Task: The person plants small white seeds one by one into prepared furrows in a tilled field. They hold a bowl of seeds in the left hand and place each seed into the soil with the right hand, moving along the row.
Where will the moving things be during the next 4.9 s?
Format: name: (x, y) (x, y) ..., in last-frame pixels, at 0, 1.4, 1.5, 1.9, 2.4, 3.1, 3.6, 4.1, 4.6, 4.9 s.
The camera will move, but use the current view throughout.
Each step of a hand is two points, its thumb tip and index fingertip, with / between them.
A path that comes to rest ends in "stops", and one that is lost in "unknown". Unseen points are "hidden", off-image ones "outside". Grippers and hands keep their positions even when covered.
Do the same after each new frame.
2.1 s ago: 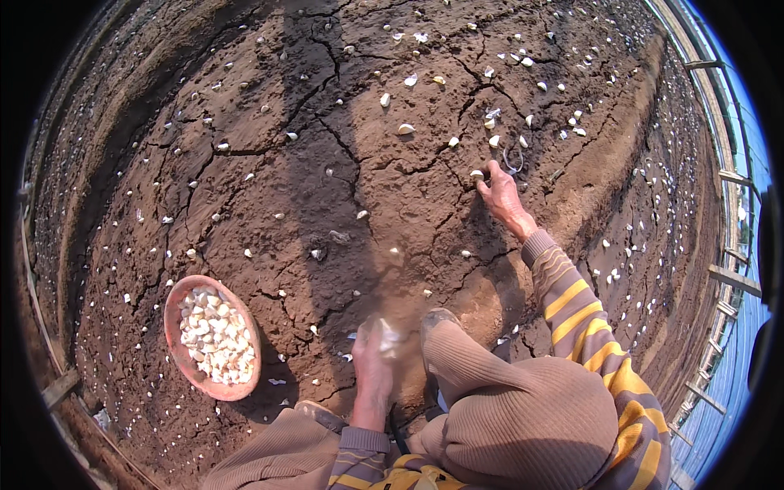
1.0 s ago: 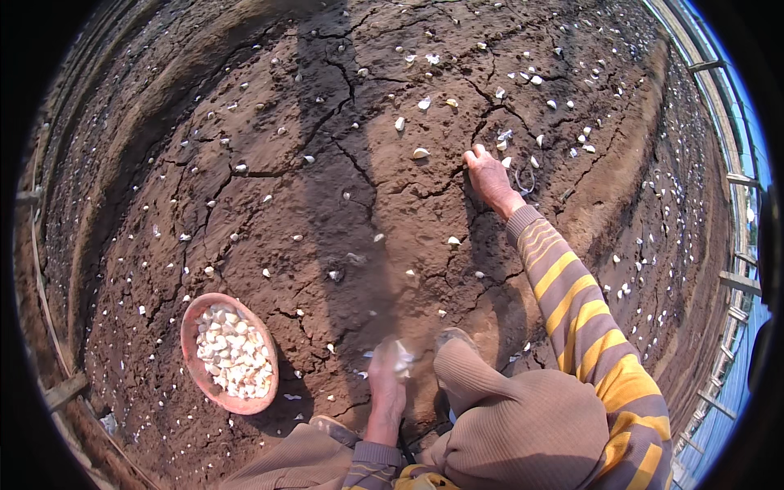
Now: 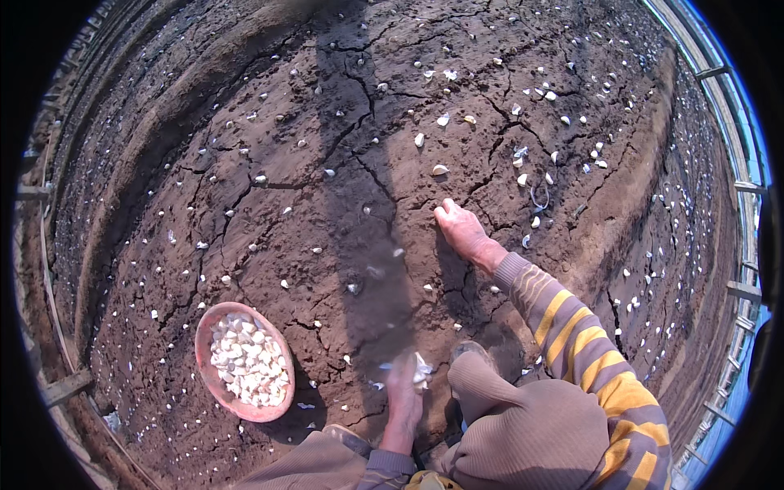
handful of garlic cloves: (420, 371) (417, 380) (415, 384) (415, 385) (419, 382) (410, 387) (420, 375) stops
white garlic clove: (440, 169) (408, 163) (406, 180) stops
white garlic clove: (419, 140) (419, 140) (414, 141) (438, 131) (442, 142) stops
white garlic clove: (522, 179) (522, 179) (522, 179) (522, 179) (522, 179) (522, 179) (522, 179) (522, 179) (501, 180) hidden
left hand: (411, 357)/(412, 349) (404, 370)/(404, 362) (402, 372)/(402, 363) (403, 373)/(404, 365) (407, 370)/(410, 363) (397, 376)/(400, 369) (410, 362)/(413, 356) (413, 361)/(415, 355) stops
right hand: (446, 222)/(444, 218) (409, 181)/(410, 180) (407, 166)/(409, 165) (434, 136)/(437, 135) (445, 145)/(444, 145) (501, 132)/(504, 128) (508, 167)/(511, 164) (480, 181)/(477, 178) (494, 179)/(499, 173) (523, 188)/(530, 181)

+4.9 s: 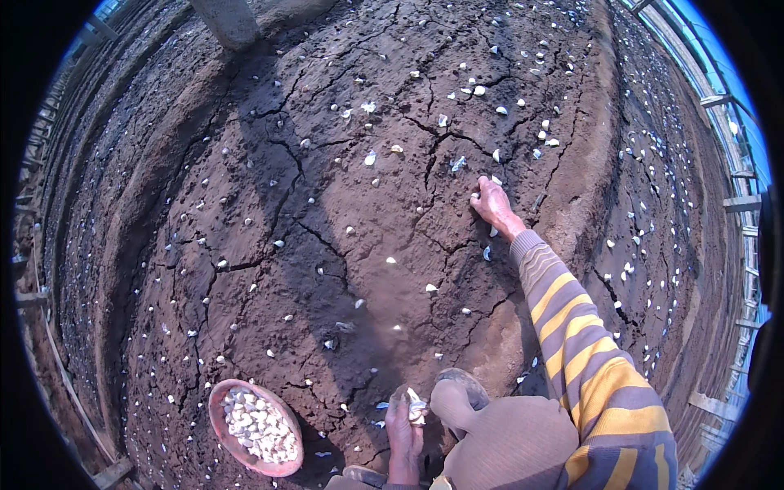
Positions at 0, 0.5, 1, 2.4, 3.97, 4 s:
left hand: (402, 396)/(405, 387) (406, 390)/(410, 384) (407, 387)/(411, 382) (412, 389)/(411, 379) stops
right hand: (473, 197)/(479, 187) (501, 256)/(497, 249) (492, 262)/(492, 258) (458, 243)/(459, 240) (520, 223)/(518, 218) (520, 222)/(518, 218)

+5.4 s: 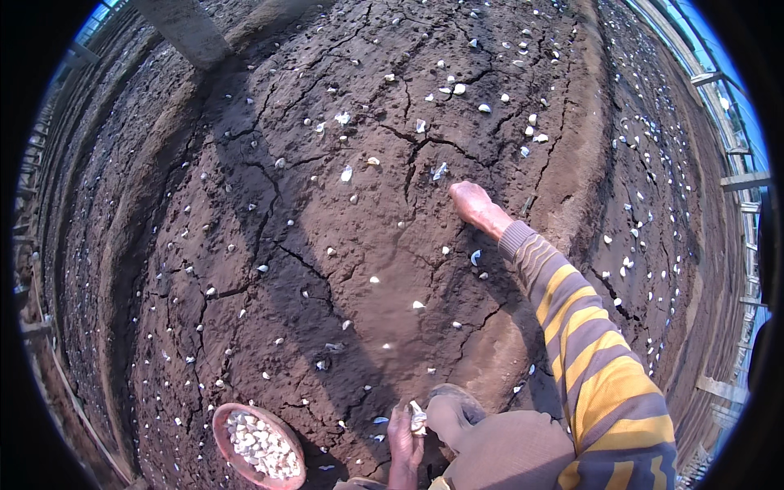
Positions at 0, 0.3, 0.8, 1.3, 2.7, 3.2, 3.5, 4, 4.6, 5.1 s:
pink bowl of garlic cloves: (260, 446) (260, 446) (260, 446) (260, 446) (319, 317) (340, 278) (339, 280) (337, 285) (341, 279) (342, 277)
handful of garlic cloves: (418, 419) (412, 425) (386, 429) (259, 432) hidden hidden hidden hidden hidden hidden
left hand: (405, 407)/(407, 401) (399, 416)/(403, 408) (366, 420)/(373, 410) (256, 424)/(259, 412) (281, 363)/(286, 351) (304, 329)/(284, 320) (383, 322)/(339, 297) (395, 319)/(345, 291) (394, 317)/(350, 283) (394, 304)/(354, 278)
right hand: (462, 200)/(460, 199) (430, 183)/(433, 176) (424, 129)/(432, 120) (332, 279)/(325, 274) (362, 247)/(368, 240) (421, 144)/(410, 146) (468, 90)/(463, 86) (424, 119)/(420, 116) (385, 161)/(380, 161) (366, 189)/(362, 183)

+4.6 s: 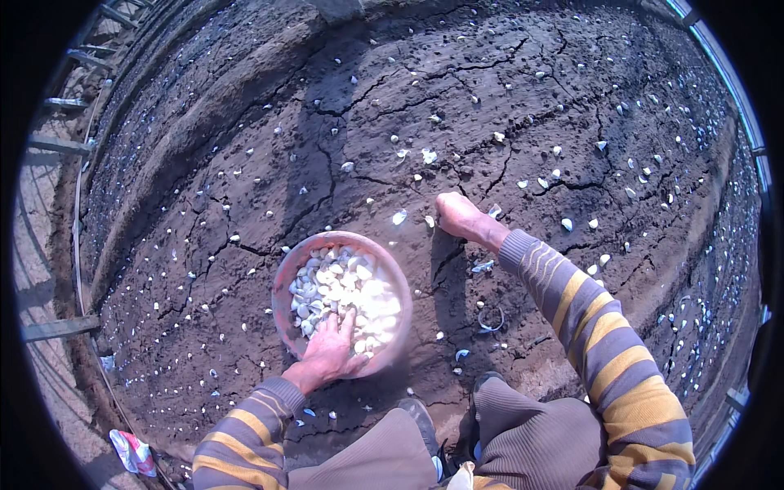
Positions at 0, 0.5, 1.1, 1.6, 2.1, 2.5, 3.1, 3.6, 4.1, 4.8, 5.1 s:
handful of garlic cloves: hidden hidden hidden hidden hidden (332, 326) (374, 347) (424, 365) (429, 354) (436, 345) (440, 343)
left hand: (364, 359)/(347, 309) (371, 348)/(353, 309) (374, 346)/(353, 310) (367, 348)/(347, 315) (357, 339)/(353, 322) (339, 322)/(340, 311) (366, 324)/(374, 311) (418, 346)/(429, 339) (419, 335)/(431, 326) (429, 331)/(441, 323) (428, 327)/(443, 320)
right hand: (446, 217)/(442, 214) (405, 247)/(404, 239) (404, 270)/(407, 257) (492, 198)/(493, 193) (486, 200)/(489, 192) (392, 305)/(386, 297) (383, 336)/(385, 318) (488, 274)/(486, 263) (466, 266)/(463, 262) (471, 299)/(476, 292) (520, 248)/(522, 243)

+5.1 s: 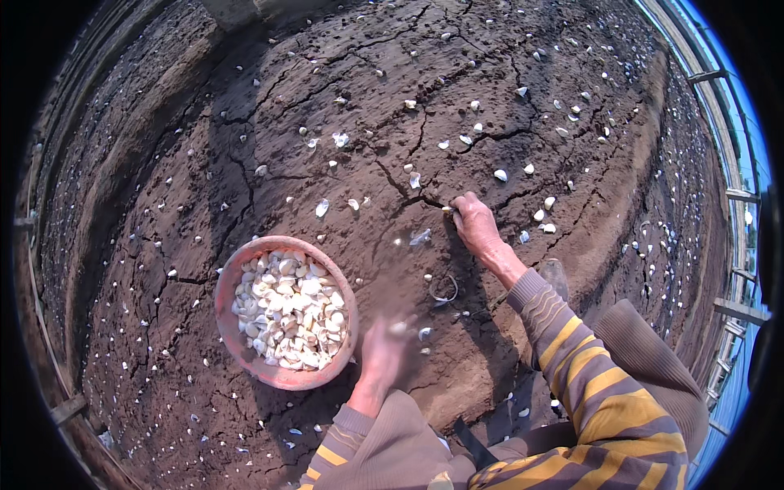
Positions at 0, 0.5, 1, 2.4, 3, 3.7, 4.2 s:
handful of garlic cloves: (398, 328) (399, 320) (414, 324) (414, 334) stops
left hand: (382, 315)/(395, 305) (385, 313)/(397, 307) (404, 310)/(413, 302) (398, 319)/(411, 312) (402, 317)/(415, 312) (401, 317)/(416, 311) (409, 317)/(420, 310)
right hand: (456, 212)/(457, 206) (448, 207)/(447, 204) (428, 303)/(431, 290) (544, 220)/(543, 214) (493, 241)/(499, 233) (514, 223)/(519, 219) (542, 235)/(543, 225)

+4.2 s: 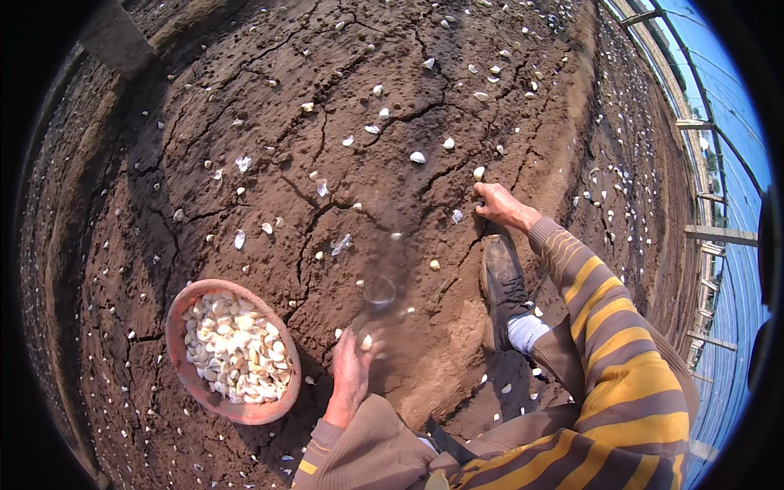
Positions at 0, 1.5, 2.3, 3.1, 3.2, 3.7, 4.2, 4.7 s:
handful of garlic cloves: (366, 343) (374, 343) (365, 346) (356, 339) (342, 343) (265, 339) (254, 344) hidden
left hand: (351, 328)/(362, 317) (359, 329)/(369, 318) (348, 334)/(358, 321) (335, 327)/(346, 313) (318, 329)/(329, 312) (244, 338)/(250, 322) (255, 340)/(260, 331) (258, 349)/(242, 351)
right hand: (478, 208)/(477, 197) (444, 193)/(443, 183) (421, 160)/(421, 151) (393, 168)/(391, 165) (401, 157)/(399, 154) (486, 139)/(482, 136) (445, 144)/(444, 144) (354, 140)/(351, 136)

